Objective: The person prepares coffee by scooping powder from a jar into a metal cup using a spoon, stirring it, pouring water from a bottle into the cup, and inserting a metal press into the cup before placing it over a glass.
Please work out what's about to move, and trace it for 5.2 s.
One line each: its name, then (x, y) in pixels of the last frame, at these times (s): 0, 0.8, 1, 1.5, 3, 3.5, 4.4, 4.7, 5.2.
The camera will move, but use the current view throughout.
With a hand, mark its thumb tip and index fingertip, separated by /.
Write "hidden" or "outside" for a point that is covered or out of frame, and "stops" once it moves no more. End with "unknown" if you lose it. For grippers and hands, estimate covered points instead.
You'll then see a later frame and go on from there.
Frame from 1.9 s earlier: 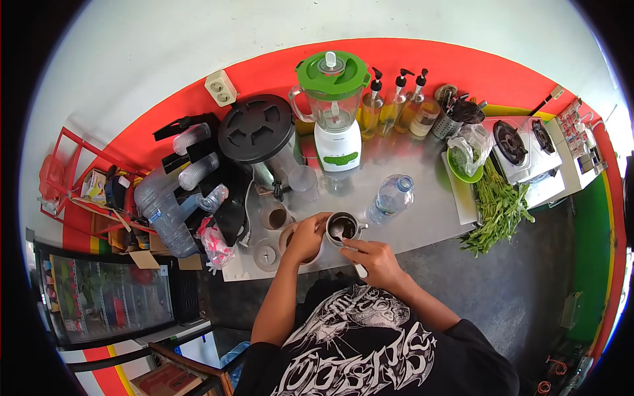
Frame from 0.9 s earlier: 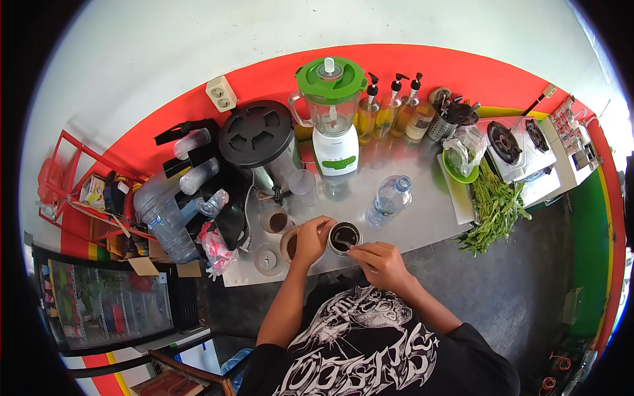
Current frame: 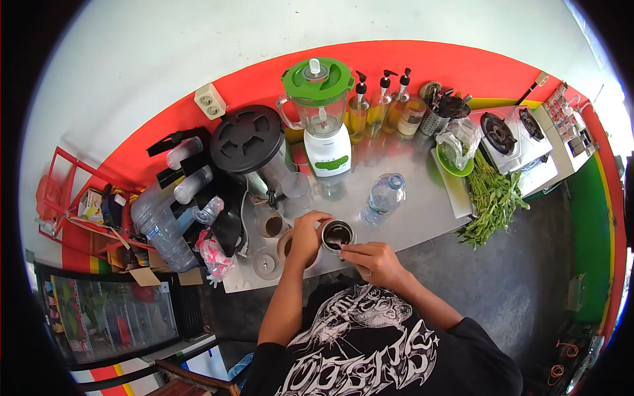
metal spoon: (351, 258) (353, 248) (352, 251) (352, 250) (355, 244) (351, 249) (351, 242) (342, 254) (345, 246)
left hand: (330, 221)/(331, 218) (322, 238)/(315, 219) (338, 258)/(324, 223) (329, 250)/(321, 222) (318, 236)/(324, 221) (316, 224)/(326, 221) (307, 224)/(306, 209) (334, 251)/(320, 222) (332, 246)/(328, 214)
right hand: (354, 262)/(343, 256) (351, 253)/(345, 245) (350, 254)/(344, 247) (352, 255)/(343, 247) (356, 251)/(348, 241) (353, 256)/(342, 245) (352, 250)/(341, 240) (346, 259)/(332, 251) (350, 255)/(335, 245)

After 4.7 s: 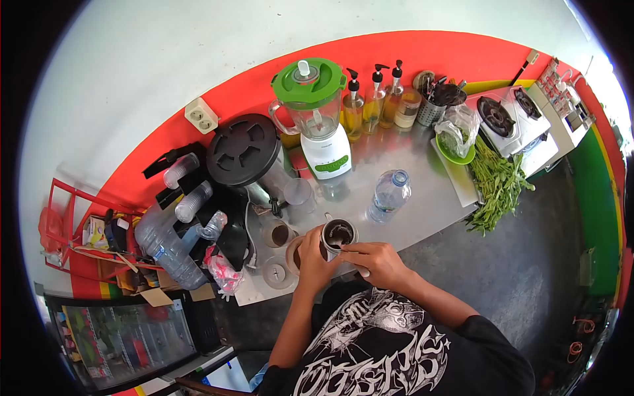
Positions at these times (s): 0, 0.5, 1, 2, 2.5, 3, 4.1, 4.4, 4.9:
metal spoon: (352, 257) (355, 249) (360, 241) (365, 243) (361, 247) (358, 249) (356, 262) (366, 253) (365, 256)
left hand: (344, 255)/(327, 227) (341, 250)/(333, 218) (336, 247)/(341, 213) (331, 231)/(350, 215) (344, 222)/(351, 218) (348, 215)/(352, 211) (335, 258)/(333, 231) (330, 249)/(339, 229) (339, 237)/(344, 225)
right hand: (357, 262)/(342, 256) (360, 257)/(344, 249) (362, 253)/(347, 241) (364, 251)/(356, 238) (364, 258)/(355, 244) (364, 261)/(353, 247) (360, 265)/(349, 257) (365, 257)/(356, 249) (368, 265)/(357, 253)

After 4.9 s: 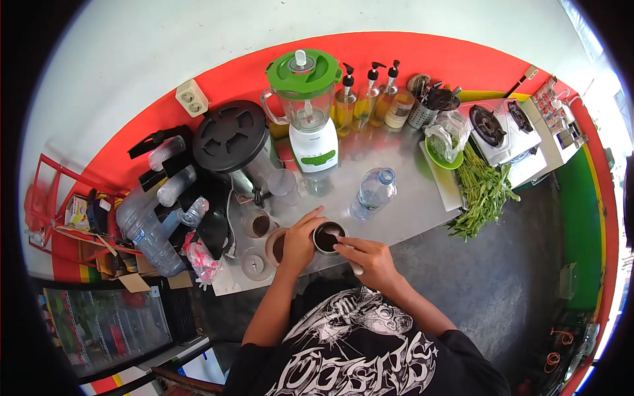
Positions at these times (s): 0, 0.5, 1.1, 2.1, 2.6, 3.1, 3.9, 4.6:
metal spoon: (346, 252) (340, 256) (346, 230) (353, 245) (358, 239) (359, 230) (362, 233) (359, 254)
left hand: (321, 231)/(327, 220) (321, 232)/(326, 222) (319, 232)/(324, 222) (318, 237)/(320, 221) (322, 238)/(321, 224) (338, 252)/(329, 217) (336, 251)/(325, 215) (340, 259)/(330, 225)
right hand: (348, 261)/(338, 249) (345, 268)/(332, 252) (340, 234)/(335, 231) (349, 246)/(343, 240) (356, 238)/(351, 231) (352, 232)/(348, 225) (355, 233)/(351, 224) (354, 257)/(348, 248)

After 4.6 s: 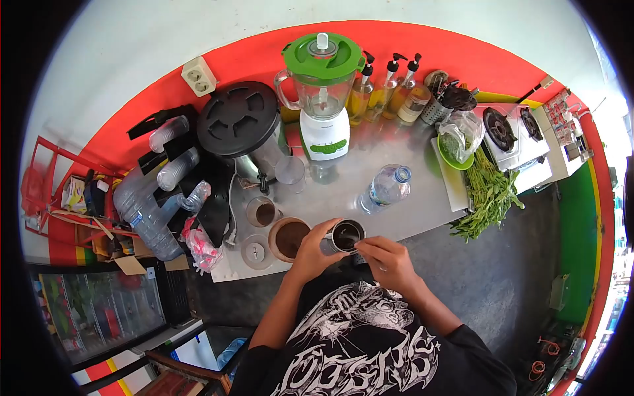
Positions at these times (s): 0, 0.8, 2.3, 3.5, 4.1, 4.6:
metal spoon: (368, 251) (368, 248) (368, 247) (368, 251) (370, 245) (380, 236)
right hand: (363, 254)/(357, 246) (365, 249)/(360, 243) (371, 252)/(367, 245) (370, 250)/(364, 245) (369, 245)/(364, 239) (376, 236)/(373, 232)

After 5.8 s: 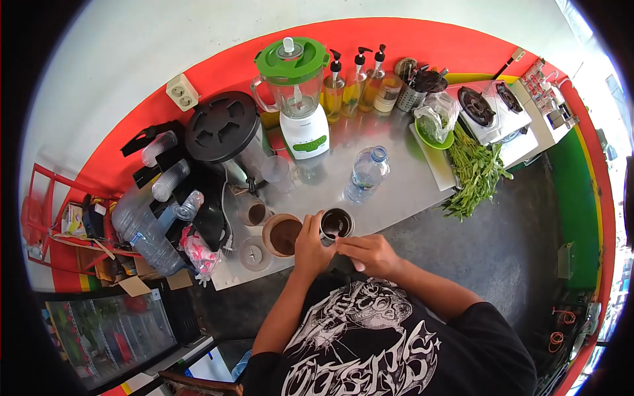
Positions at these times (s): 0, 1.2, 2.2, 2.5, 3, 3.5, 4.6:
metal spoon: (346, 247) (359, 226) (348, 240) (357, 242) (354, 226) (357, 227) (364, 221)
right hand: (350, 258)/(339, 248) (356, 223)/(353, 217) (356, 251)/(341, 240) (359, 245)/(348, 241) (361, 234)/(349, 226) (356, 224)/(352, 219) (357, 222)/(355, 217)

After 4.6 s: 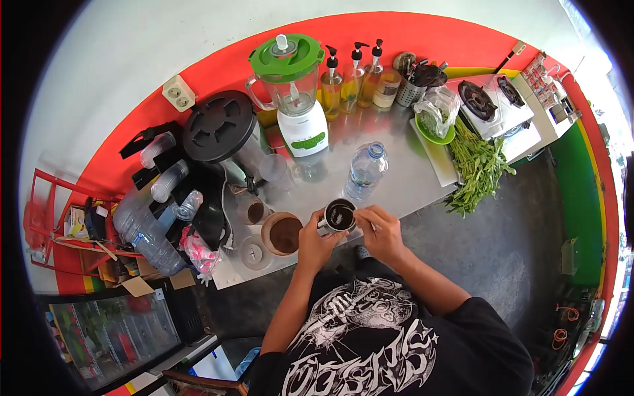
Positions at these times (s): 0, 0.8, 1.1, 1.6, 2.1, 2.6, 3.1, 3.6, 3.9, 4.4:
metal spoon: (363, 219) (358, 216) (362, 216) (354, 224) (357, 225) (364, 219) (364, 229) (362, 227) (359, 216) (356, 202)
left hand: (347, 232)/(330, 211) (345, 232)/(330, 212) (347, 233)/(331, 212) (344, 232)/(328, 211) (353, 239)/(332, 199) (349, 234)/(336, 199) stops
right hand: (355, 220)/(353, 215) (355, 213)/(353, 208) (355, 216)/(354, 209) (350, 224)/(348, 219) (351, 227)/(347, 218) (367, 226)/(357, 219) (367, 234)/(356, 229) (361, 229)/(355, 225) (358, 213)/(354, 209) (351, 203)/(349, 198)

